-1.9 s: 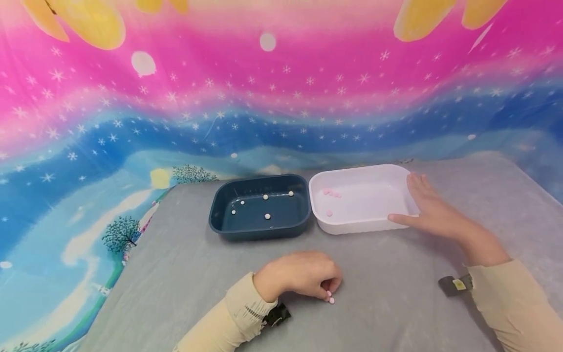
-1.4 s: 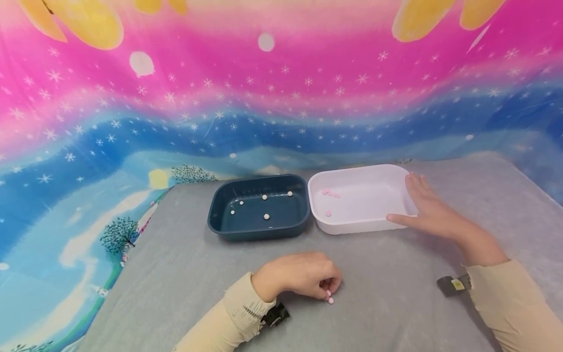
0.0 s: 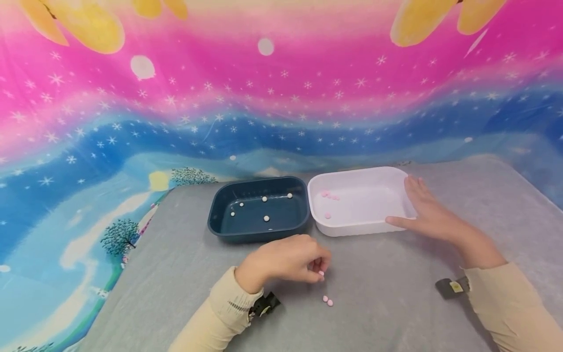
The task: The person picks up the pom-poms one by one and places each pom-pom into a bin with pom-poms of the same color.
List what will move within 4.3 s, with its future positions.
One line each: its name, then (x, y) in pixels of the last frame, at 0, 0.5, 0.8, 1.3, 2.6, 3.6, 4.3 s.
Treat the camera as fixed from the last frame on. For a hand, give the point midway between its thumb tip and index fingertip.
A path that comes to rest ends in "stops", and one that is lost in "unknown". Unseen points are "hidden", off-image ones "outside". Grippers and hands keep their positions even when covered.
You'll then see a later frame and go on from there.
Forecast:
pink pom-pom: (322, 274) (321, 262) (322, 252) (323, 241) (324, 214) (319, 203) (318, 200)
left hand: (323, 276) (323, 265) (325, 257) (326, 245) (327, 216) (324, 206) (323, 202)

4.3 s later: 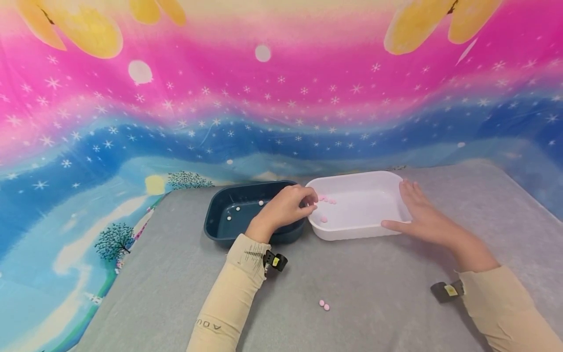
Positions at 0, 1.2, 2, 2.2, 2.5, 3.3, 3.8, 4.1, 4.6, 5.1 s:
pink pom-pom: (315, 203) (319, 221) stops
left hand: (319, 206) (313, 222) (322, 240) (324, 247) (329, 257) (335, 287) (331, 303) (330, 308) stops

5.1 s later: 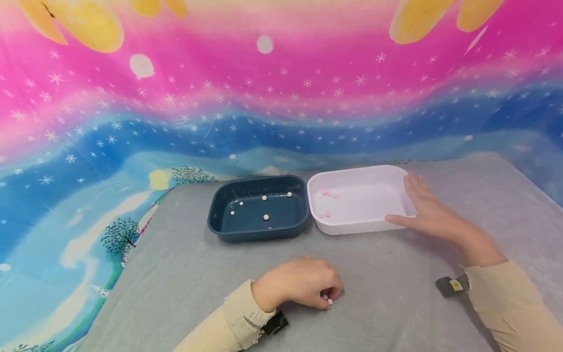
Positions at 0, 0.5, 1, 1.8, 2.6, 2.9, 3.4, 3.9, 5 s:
pink pom-pom: (330, 301) (331, 301) (332, 301) (329, 291) (311, 253) (312, 243) (321, 223) (327, 213) (324, 205)
left hand: (329, 304) (330, 304) (332, 304) (331, 294) (313, 257) (316, 247) (324, 225) (332, 215) (330, 208)

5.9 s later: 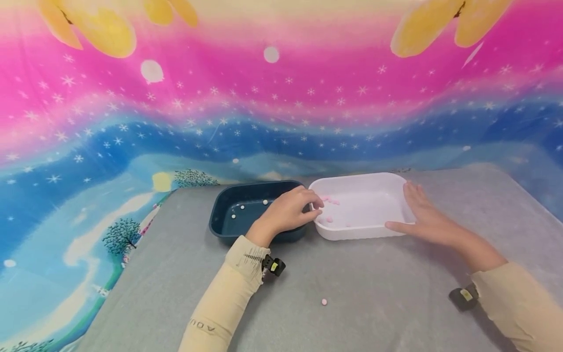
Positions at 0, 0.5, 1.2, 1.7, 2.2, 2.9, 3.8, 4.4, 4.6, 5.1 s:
left hand: (325, 212) (325, 213) (324, 224) (324, 233) (325, 246) (325, 274) (328, 305) stops

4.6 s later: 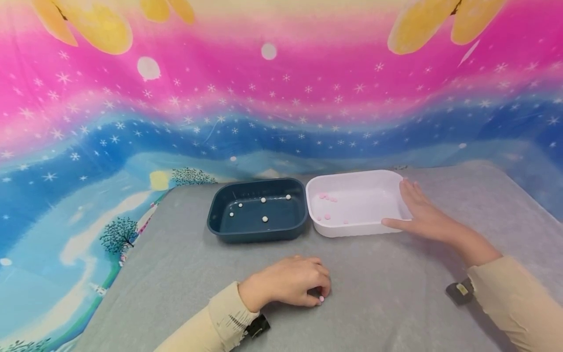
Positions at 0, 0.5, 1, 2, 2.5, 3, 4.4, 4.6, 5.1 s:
pink pom-pom: (321, 298) (321, 299) (321, 299) (317, 297) (315, 291) (316, 281) (326, 234) (323, 229) (324, 214)
left hand: (324, 303) (324, 303) (323, 303) (320, 300) (317, 294) (318, 283) (328, 237) (327, 230) (328, 216)

